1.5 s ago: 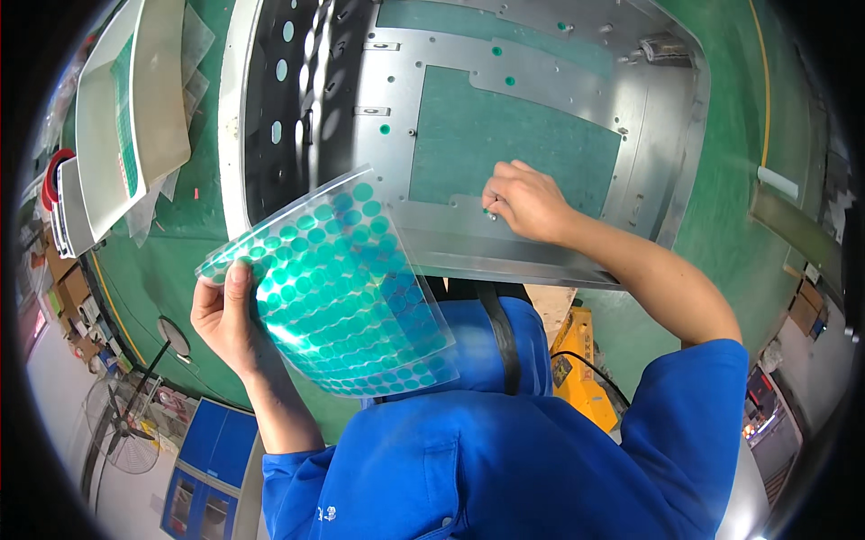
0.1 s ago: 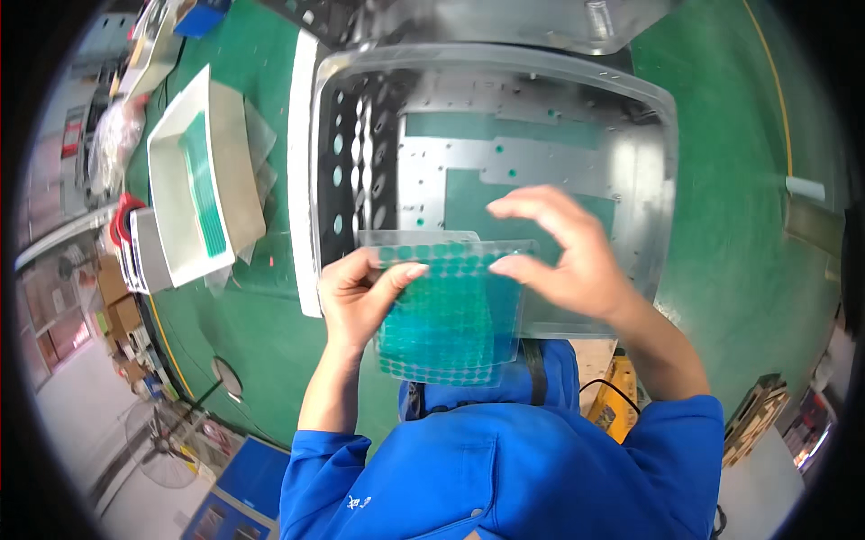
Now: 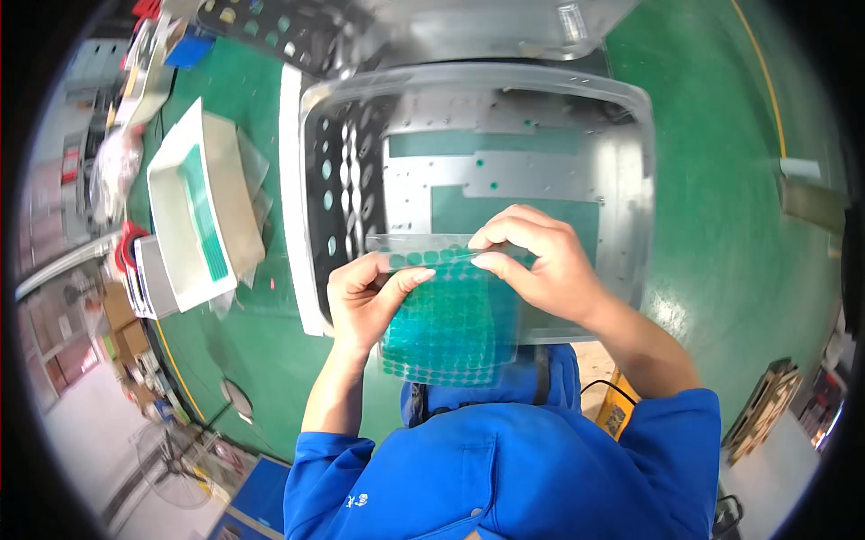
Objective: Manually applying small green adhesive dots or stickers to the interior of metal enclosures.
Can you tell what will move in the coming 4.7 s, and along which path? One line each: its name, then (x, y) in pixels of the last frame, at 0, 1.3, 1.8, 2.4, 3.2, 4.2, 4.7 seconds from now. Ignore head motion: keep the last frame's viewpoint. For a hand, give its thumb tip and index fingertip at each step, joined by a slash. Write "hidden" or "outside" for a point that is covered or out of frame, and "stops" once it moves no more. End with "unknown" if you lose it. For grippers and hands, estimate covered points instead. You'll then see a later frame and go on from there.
clear sheets of green dot stickers: (446, 313) (446, 227) (447, 230) (448, 229) (445, 221) (237, 172) (263, 154)
silver metal enclosure with cutouts: (476, 202) (476, 202) (476, 202) (476, 202) (476, 202) (499, 99) (474, 157)
left hand: (419, 271)/(410, 270) (438, 161)/(434, 160) (438, 163)/(435, 161) (440, 162)/(437, 160) (431, 147)/(426, 149) (210, 144)/(224, 114) (215, 189)/(238, 166)
right hand: (491, 254)/(491, 241) (593, 247)/(595, 249) (593, 250)/(594, 252) (591, 252)/(592, 255) (562, 257)/(602, 249) unknown

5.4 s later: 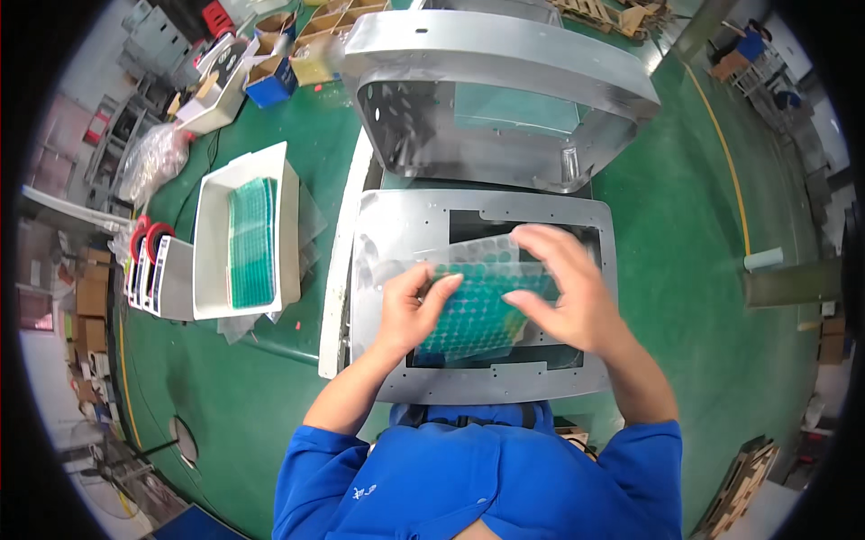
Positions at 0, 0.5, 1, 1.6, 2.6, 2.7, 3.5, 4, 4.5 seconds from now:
clear sheets of green dot stickers: (470, 300) (470, 336) (477, 319) (484, 311) (486, 309) (486, 308) (433, 361) (435, 355) (435, 350)
green dot sticker: hidden hidden hidden hidden hidden hidden (419, 312) (434, 259) (434, 257)
left hand: (455, 279)/(447, 284) (457, 292)/(453, 292) (468, 277)/(467, 277) (466, 269)/(464, 273) (468, 268)/(463, 278) (467, 268)/(462, 278) (418, 325)/(419, 324) (407, 316)/(408, 321) (407, 313)/(409, 317)
right hand: (529, 285)/(533, 242) (485, 283)/(483, 273) (493, 269)/(491, 261) (516, 232)/(517, 227) (522, 215)/(522, 214) (521, 215)/(523, 212) (438, 315)/(437, 310) (448, 257)/(448, 255) (449, 254)/(449, 254)

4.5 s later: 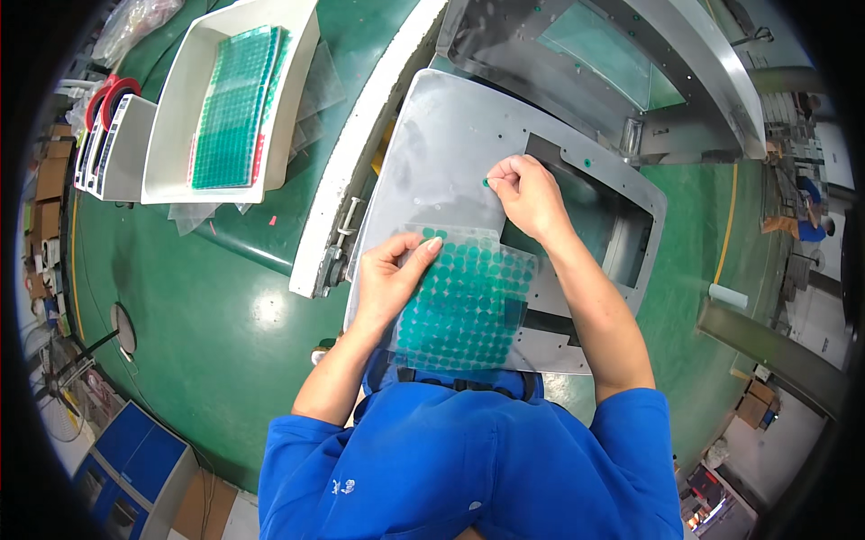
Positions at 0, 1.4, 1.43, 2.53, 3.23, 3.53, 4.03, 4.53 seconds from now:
clear sheets of green dot stickers: (462, 301) (487, 365) (487, 365) (483, 332) (482, 365) (482, 373) (460, 343) (463, 346)
green dot sticker: hidden (509, 306) (508, 304) (546, 268) (560, 276) stops
green dot sticker: hidden hidden hidden hidden (497, 308) (497, 314) (535, 295) (529, 288)
left hand: (436, 245)/(434, 249) (500, 313)/(496, 312) (501, 313)/(495, 312) (457, 272)/(453, 281) (478, 317)/(481, 312) (476, 323)/(479, 321) (426, 282)/(426, 282) (430, 285)/(429, 282)
right hand: (497, 181)/(496, 182) (522, 317)/(527, 313) (521, 316)/(525, 312) (556, 273)/(557, 271) (506, 318)/(500, 306) (504, 321)/(503, 313) (547, 299)/(546, 296) (538, 292)/(539, 289)

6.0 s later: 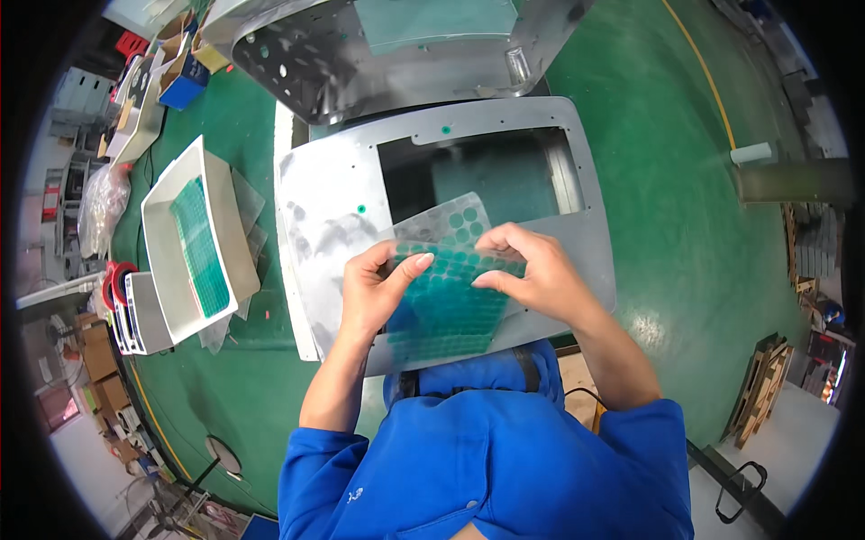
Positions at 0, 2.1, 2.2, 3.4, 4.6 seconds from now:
clear sheets of green dot stickers: (449, 294) (478, 246) (476, 247) (392, 433) (402, 381)
left hand: (428, 258)/(422, 259) (436, 195)/(430, 194) (433, 197)/(426, 195) (367, 404)/(355, 410) (356, 348)/(351, 347)
right hand: (484, 265)/(484, 256) (583, 176)/(583, 170) (582, 176)/(583, 169) (425, 407)/(419, 393) (539, 296)/(541, 296)

